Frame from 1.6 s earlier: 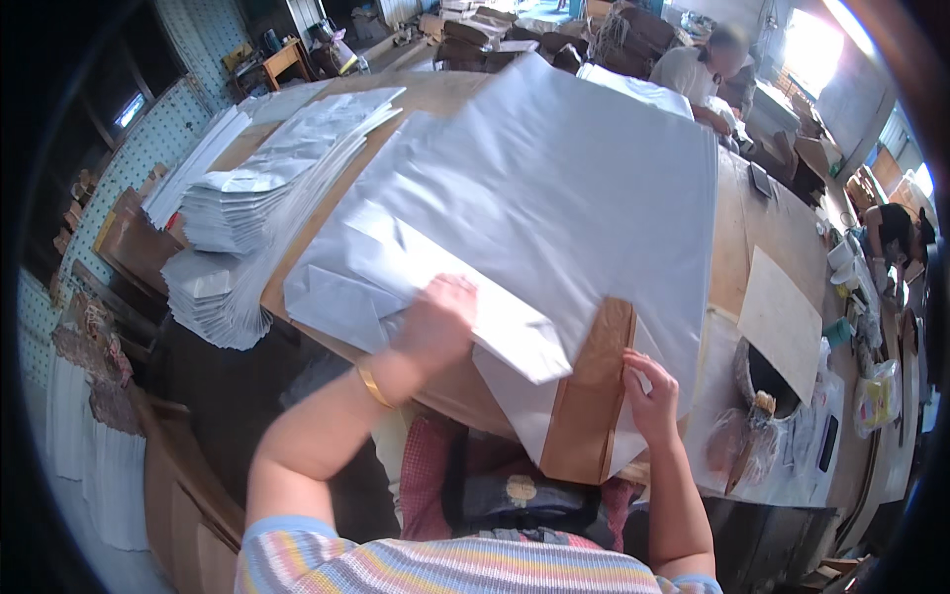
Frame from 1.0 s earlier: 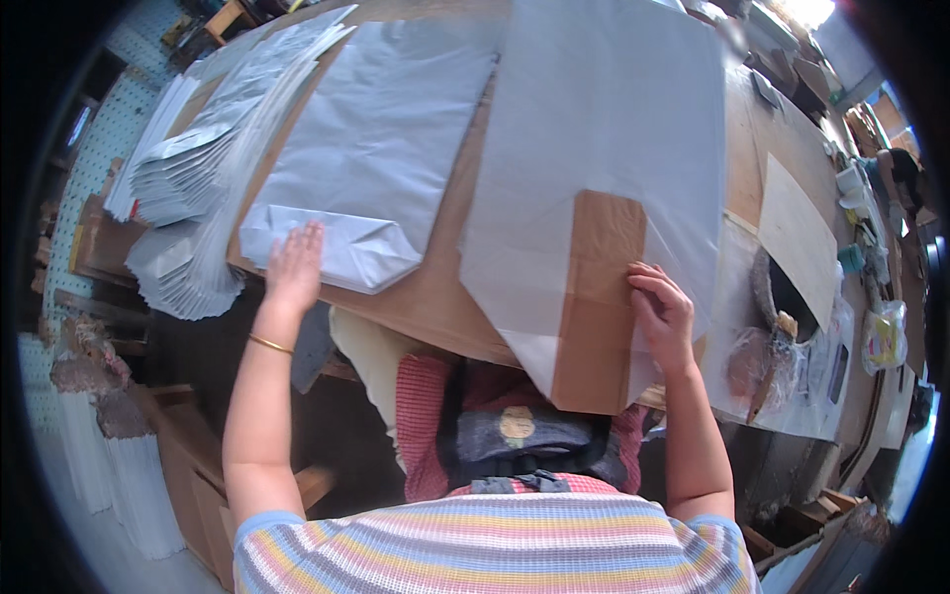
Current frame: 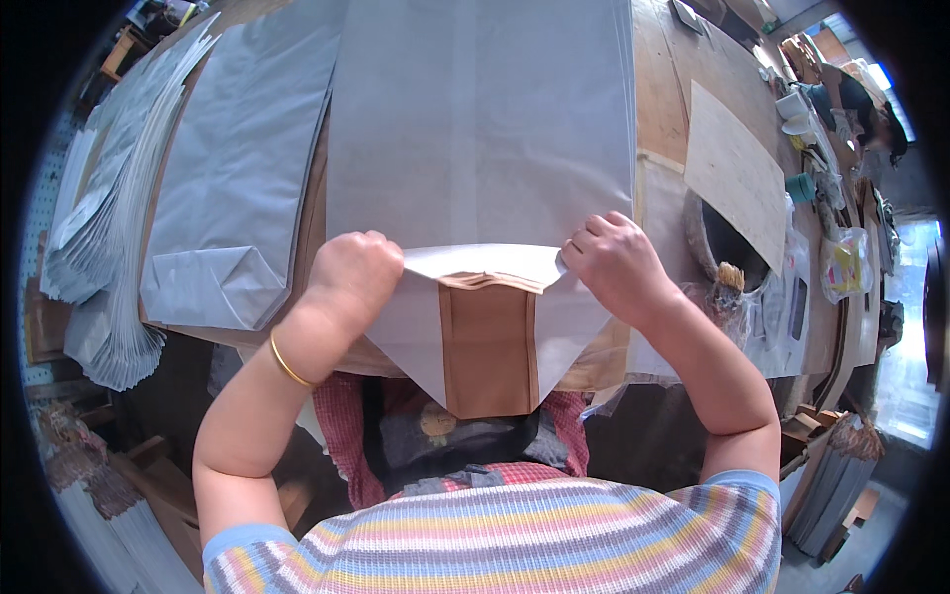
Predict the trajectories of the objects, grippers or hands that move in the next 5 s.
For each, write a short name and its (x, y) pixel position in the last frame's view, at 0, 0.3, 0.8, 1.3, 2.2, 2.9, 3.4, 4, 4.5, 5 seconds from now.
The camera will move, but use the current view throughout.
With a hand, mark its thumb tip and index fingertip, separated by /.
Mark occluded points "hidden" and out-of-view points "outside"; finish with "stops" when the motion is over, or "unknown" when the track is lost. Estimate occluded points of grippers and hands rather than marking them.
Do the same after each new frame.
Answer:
white paper bag with brown lining: (482, 171) (475, 170) (488, 179) (511, 193) (505, 188) (458, 197) (466, 190) (463, 176) (453, 181) (446, 194)
left hand: (372, 265)/(371, 266) (450, 343)/(448, 259) (375, 260)/(389, 207) (432, 237)/(424, 203) (415, 240)/(429, 235) (419, 211)/(405, 226) (439, 232)/(448, 230) (490, 232)/(486, 231) (498, 241)/(495, 239) (495, 232)/(483, 233)
right hand: (583, 264)/(577, 255) (472, 342)/(470, 257) (567, 239)/(560, 213) (557, 237)/(559, 216) (440, 259)/(438, 252) (521, 235)/(538, 200) (566, 219)/(556, 205) (508, 249)/(507, 234) (510, 257)/(514, 249) (501, 266)/(506, 257)

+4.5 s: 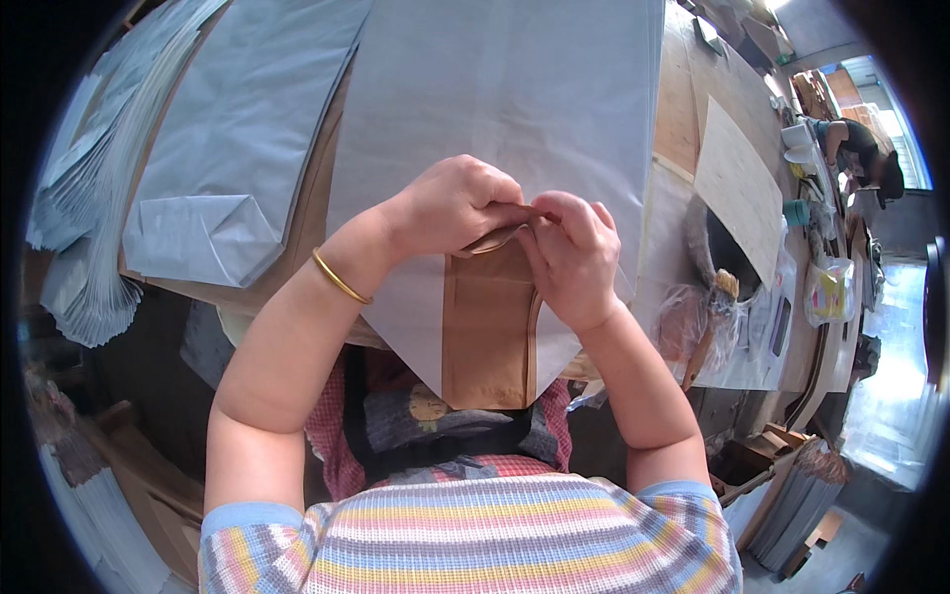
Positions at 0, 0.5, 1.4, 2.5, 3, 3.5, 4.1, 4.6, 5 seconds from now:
white paper bag with brown lining: (497, 141) (491, 150) (501, 146) (497, 159) (500, 157) (496, 141) (504, 141) (519, 125) (526, 118)
wooden-handled glue brush: (718, 315) (718, 315) (718, 315) (718, 315) (718, 315) (718, 315) (718, 315) (718, 315) (745, 282)
left hand: (517, 216)/(513, 213) (516, 205)/(502, 206) (451, 158)/(455, 127) (395, 237)/(402, 226) (411, 232)/(416, 225) (378, 269)/(385, 233) (392, 291)/(438, 260) (426, 256)/(414, 234) (409, 294)/(413, 235)
right hand: (525, 234)/(532, 225) (516, 241)/(524, 232) (529, 320)/(502, 277) (568, 305)/(583, 306) (556, 326)/(557, 324) (543, 305)/(546, 254) (548, 341)/(547, 320) (660, 329)/(669, 310) (743, 279)/(745, 276)

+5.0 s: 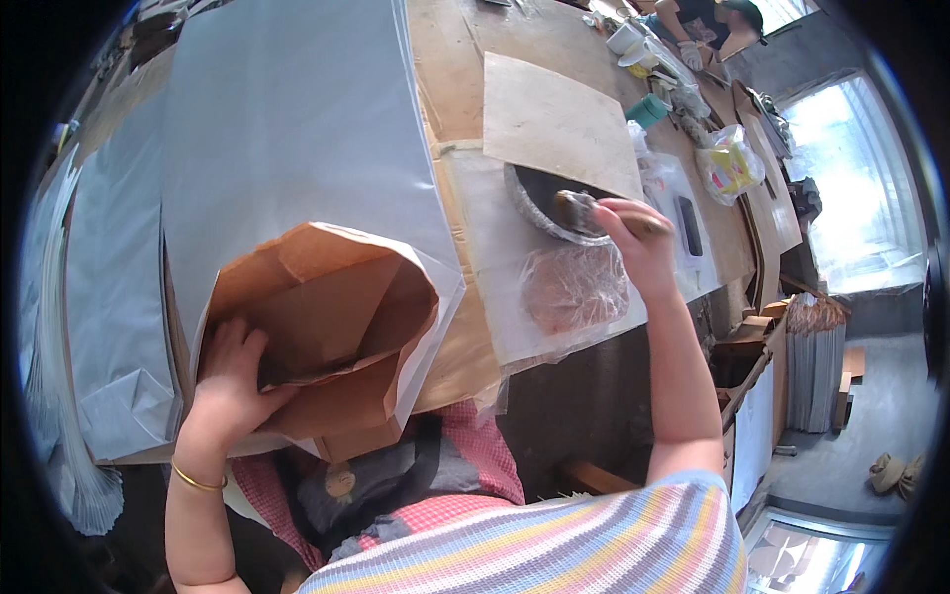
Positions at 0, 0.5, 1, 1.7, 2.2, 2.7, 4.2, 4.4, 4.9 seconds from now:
white paper bag with brown lining: (304, 193) (306, 190) (291, 217) (288, 224) (297, 222) (287, 217) (296, 224) (293, 230) (287, 213)
wooden-handled glue brush: (601, 217) (606, 226) (388, 354) (369, 329) (426, 318) (374, 218) (341, 249) (339, 258) (328, 330)
left hand: (283, 394)/(262, 344) (285, 405)/(260, 362) (281, 405)/(266, 387) (278, 338)/(272, 339) (283, 322)/(276, 324) (284, 330)/(286, 331) (299, 429)/(295, 423) (288, 400)/(289, 394) (286, 332)/(283, 326)
right hand: (598, 215)/(599, 210) (608, 229)/(599, 218) (419, 391)/(392, 350) (351, 323)/(351, 316) (409, 309)/(414, 310) (426, 224)/(387, 212) (386, 227)/(341, 228) (383, 230)/(335, 236) (344, 387)/(329, 366)

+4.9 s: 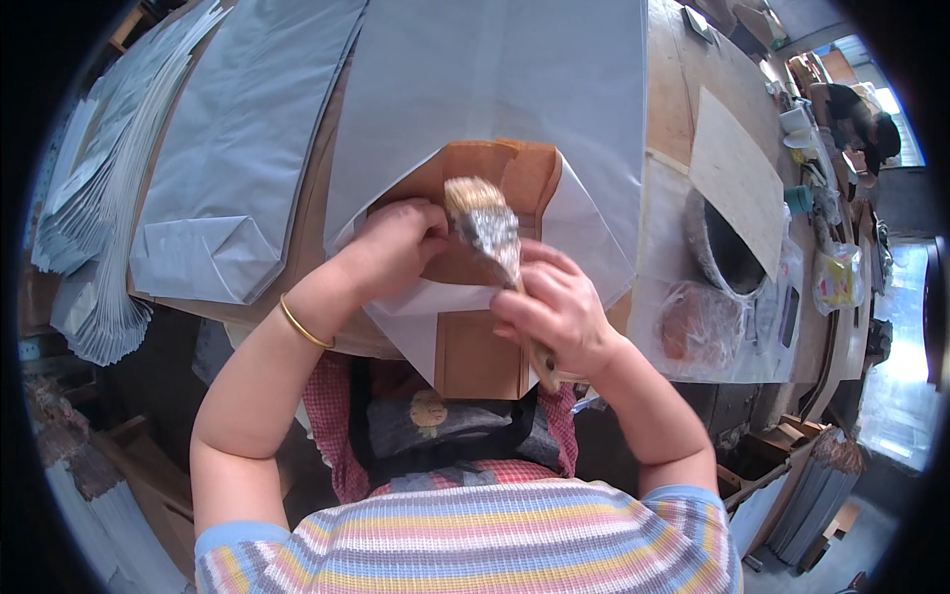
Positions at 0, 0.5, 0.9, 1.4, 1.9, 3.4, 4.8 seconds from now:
white paper bag with brown lining: (493, 134) (496, 133) (493, 140) (494, 140) (497, 157) (486, 144) (498, 131)
wooden-handled glue brush: (505, 264) (569, 292) (475, 264) (591, 278) (565, 184) (456, 345) (585, 152)
left hand: (439, 245)/(437, 238) (446, 229)/(441, 225) (440, 224)/(420, 211) (436, 222)/(440, 223) (390, 219)/(364, 155) (426, 235)/(437, 205) (421, 247)/(435, 210)
right hand: (498, 326)/(499, 301) (561, 300)/(561, 273) (463, 252)/(464, 255) (602, 268)/(593, 259) (611, 207)/(577, 176) (461, 363)/(442, 342) (571, 146)/(573, 147)

